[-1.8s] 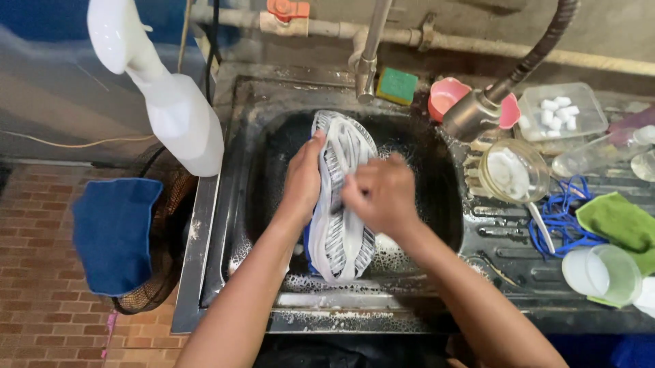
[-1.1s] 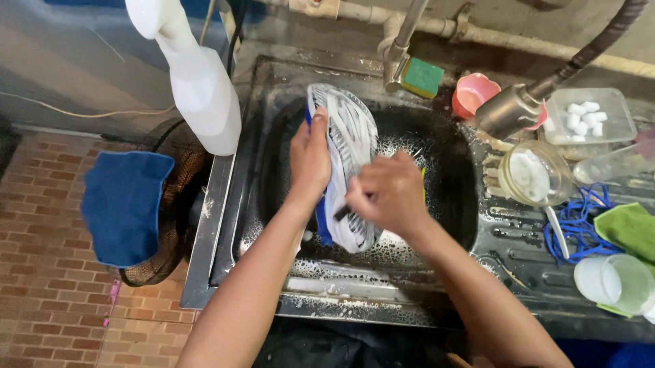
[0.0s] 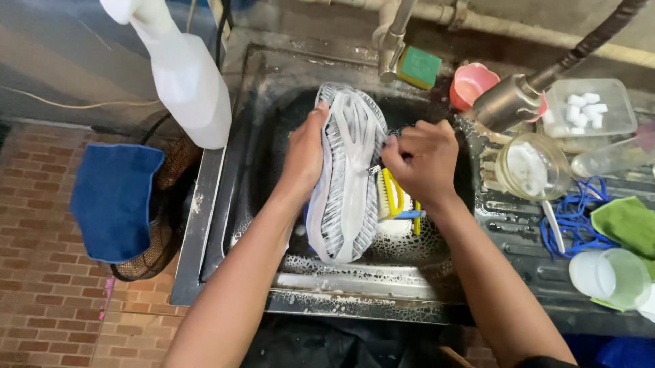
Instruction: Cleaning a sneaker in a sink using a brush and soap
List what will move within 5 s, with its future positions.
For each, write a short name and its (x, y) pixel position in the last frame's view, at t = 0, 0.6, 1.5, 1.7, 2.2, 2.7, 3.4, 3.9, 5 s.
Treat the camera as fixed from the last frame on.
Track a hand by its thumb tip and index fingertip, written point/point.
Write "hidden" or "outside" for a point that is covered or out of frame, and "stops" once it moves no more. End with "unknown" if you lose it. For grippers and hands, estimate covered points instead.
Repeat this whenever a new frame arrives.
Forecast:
blue sneaker with white and grey sole: (346, 172) (343, 180) (339, 171) (344, 172) (340, 168) (338, 162) (347, 166) (352, 175) (368, 198)
black toothbrush: (407, 156) (393, 163) (380, 207) (400, 162) (391, 165) (387, 181) (382, 170) (414, 138) (439, 127)
left hand: (324, 105)/(336, 119) (337, 108)/(347, 124) (330, 108)/(341, 120) (329, 105)/(342, 121) (326, 107)/(336, 118) (320, 102)/(332, 113) (334, 104)/(344, 118) (339, 104)/(348, 119) (389, 134)/(395, 142)
right hand: (383, 153)/(402, 176) (362, 163)/(389, 181) (356, 190)/(385, 205) (374, 164)/(399, 185) (362, 173)/(385, 193) (360, 179)/(385, 201) (353, 170)/(380, 189) (389, 135)/(403, 159) (418, 112)/(429, 144)

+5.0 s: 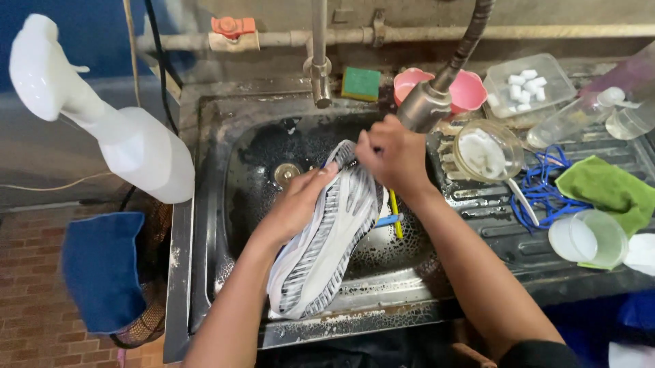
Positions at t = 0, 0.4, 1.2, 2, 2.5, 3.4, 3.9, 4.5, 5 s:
blue sneaker with white and grey sole: (327, 231) (333, 208) (349, 208) (345, 203) (332, 198) (329, 208) (329, 209) (308, 195) (301, 193)
black toothbrush: (379, 150) (386, 154) (402, 163) (400, 158) (393, 166) (397, 154) (388, 149) (373, 186) (334, 192)
left hand: (330, 169)/(343, 171) (335, 172)/(331, 188) (362, 214)/(348, 193) (349, 193)/(335, 195) (323, 179)/(320, 184) (313, 169)/(320, 179) (320, 170)/(322, 185) (266, 163)/(286, 165) (263, 153)/(280, 159)
right hand: (355, 142)/(374, 167) (390, 123)/(397, 148) (386, 136)/(391, 150) (385, 142)/(394, 165) (384, 143)/(393, 172) (378, 144)/(390, 170) (369, 140)/(383, 168) (357, 174)/(376, 198) (309, 194)/(334, 210)

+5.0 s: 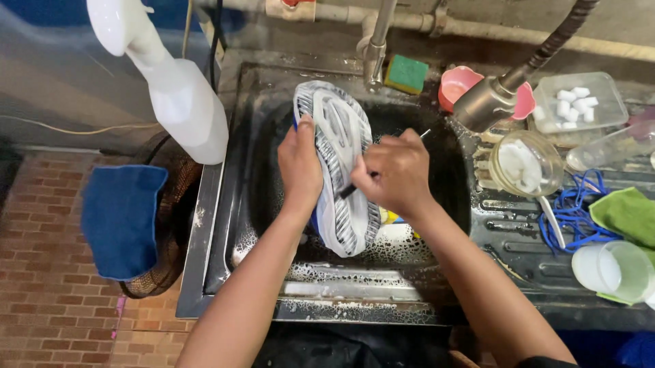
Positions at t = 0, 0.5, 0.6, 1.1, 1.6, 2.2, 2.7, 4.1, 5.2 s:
blue sneaker with white and grey sole: (337, 167) (337, 167) (337, 168) (328, 161) (323, 165) (312, 153) (314, 149) (344, 191) (340, 147)
black toothbrush: (376, 171) (377, 174) (360, 213) (360, 216) (388, 205) (401, 186) (414, 168) (431, 154) (546, 254)
left hand: (308, 120)/(320, 130) (308, 121)/(320, 130) (310, 119)/(321, 129) (292, 114)/(307, 123) (281, 111)/(301, 120) (264, 104)/(292, 112) (268, 104)/(291, 105) (332, 122)/(346, 131) (318, 133)/(317, 101)
right hand: (350, 168)/(372, 189) (351, 175)/(375, 192) (341, 191)/(366, 206) (343, 199)/(370, 220) (373, 187)/(400, 208) (383, 170)/(404, 200) (401, 155)/(410, 188) (405, 144)/(418, 173) (541, 256)/(545, 240)

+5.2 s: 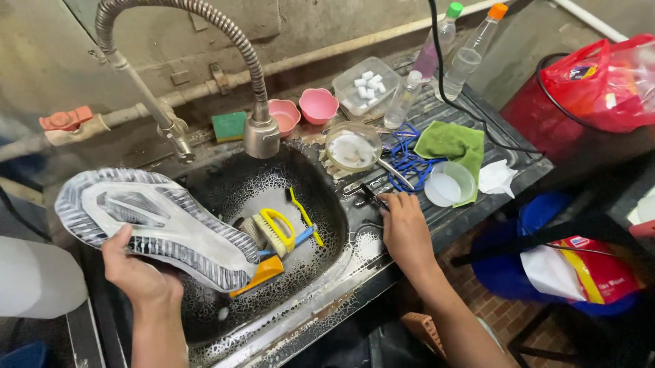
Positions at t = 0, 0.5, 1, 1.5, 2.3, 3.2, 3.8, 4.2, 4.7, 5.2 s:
blue sneaker with white and grey sole: (164, 227) (157, 231) (170, 245) (218, 252) (217, 255) (204, 245) (230, 226) (227, 236) (219, 233) (204, 241)
yellow toothbrush: (305, 216) (305, 220) (299, 171) (366, 132) (248, 183) (271, 167) (274, 173) (273, 175) (261, 171) (241, 190)
left hand: (125, 231)/(118, 203) (135, 230)/(116, 209) (157, 238)/(128, 198) (217, 242)/(217, 214) (216, 224)/(219, 216) (188, 215)/(197, 202) (239, 239)/(229, 218) (251, 237)/(231, 212) (228, 227)/(209, 202) (185, 218)/(190, 195)
right hand: (384, 210)/(380, 197) (303, 212)/(309, 212) (293, 172)/(297, 170) (359, 140)/(357, 136) (227, 171)/(243, 187) (250, 166)/(263, 181) (251, 167)/(266, 183) (249, 171)/(269, 173) (248, 166)/(255, 174) (225, 187)/(247, 208)

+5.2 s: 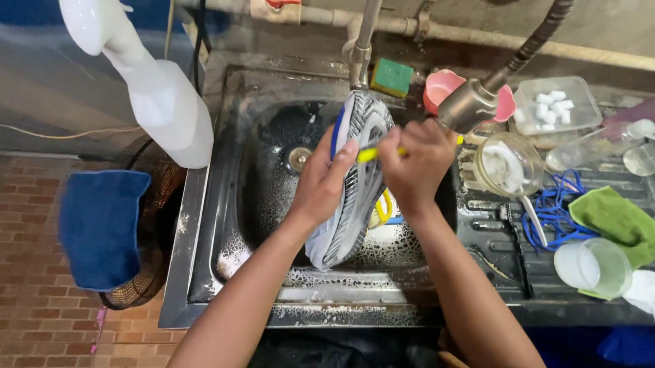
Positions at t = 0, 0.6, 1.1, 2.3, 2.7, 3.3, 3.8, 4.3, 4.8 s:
blue sneaker with white and grey sole: (350, 179) (350, 175) (319, 173) (314, 177) (312, 177) (307, 174) (305, 174) (329, 183) (325, 176)
yellow toothbrush: (405, 149) (388, 176) (349, 199) (347, 213) (369, 196) (387, 191) (411, 212) (420, 243) (411, 233)
left hand: (354, 148)/(357, 126) (334, 148)/(339, 124) (281, 124)/(296, 124) (277, 125)/(294, 133) (271, 122)/(290, 130) (261, 115)/(286, 124) (245, 109)/(277, 119) (274, 131)/(305, 131) (268, 122)/(298, 124)
right hand: (391, 138)/(398, 169) (368, 157)/(384, 189) (324, 185)/(348, 205) (324, 204)/(345, 220) (337, 203)/(361, 220) (360, 191)/(385, 210) (398, 186)/(403, 214) (418, 223)/(412, 254) (410, 214)/(405, 243)

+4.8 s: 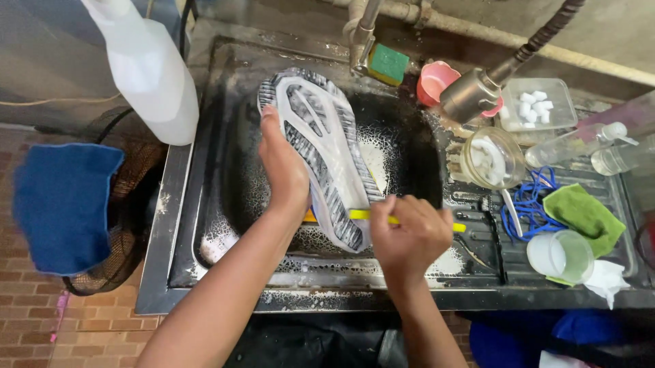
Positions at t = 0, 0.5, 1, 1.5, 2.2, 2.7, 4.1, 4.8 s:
blue sneaker with white and grey sole: (322, 158) (324, 162) (328, 165) (336, 169) (333, 175) (325, 184) (333, 182) (316, 161)
yellow toothbrush: (404, 221) (402, 217) (407, 215) (418, 211) (413, 159) (378, 160) (376, 158) (408, 130)
left hand: (268, 96)/(296, 102) (272, 97)/(302, 100) (274, 105)/(302, 108) (283, 114)/(302, 115) (290, 108)/(326, 131) (329, 107)/(335, 127) (349, 108)/(356, 120) (318, 79)/(315, 91)
right hand: (405, 202)/(398, 230) (403, 196)/(394, 226) (405, 194)/(395, 224) (410, 190)/(401, 223) (395, 143)/(400, 176) (357, 144)/(372, 167) (361, 139)/(373, 165) (386, 121)/(394, 145)

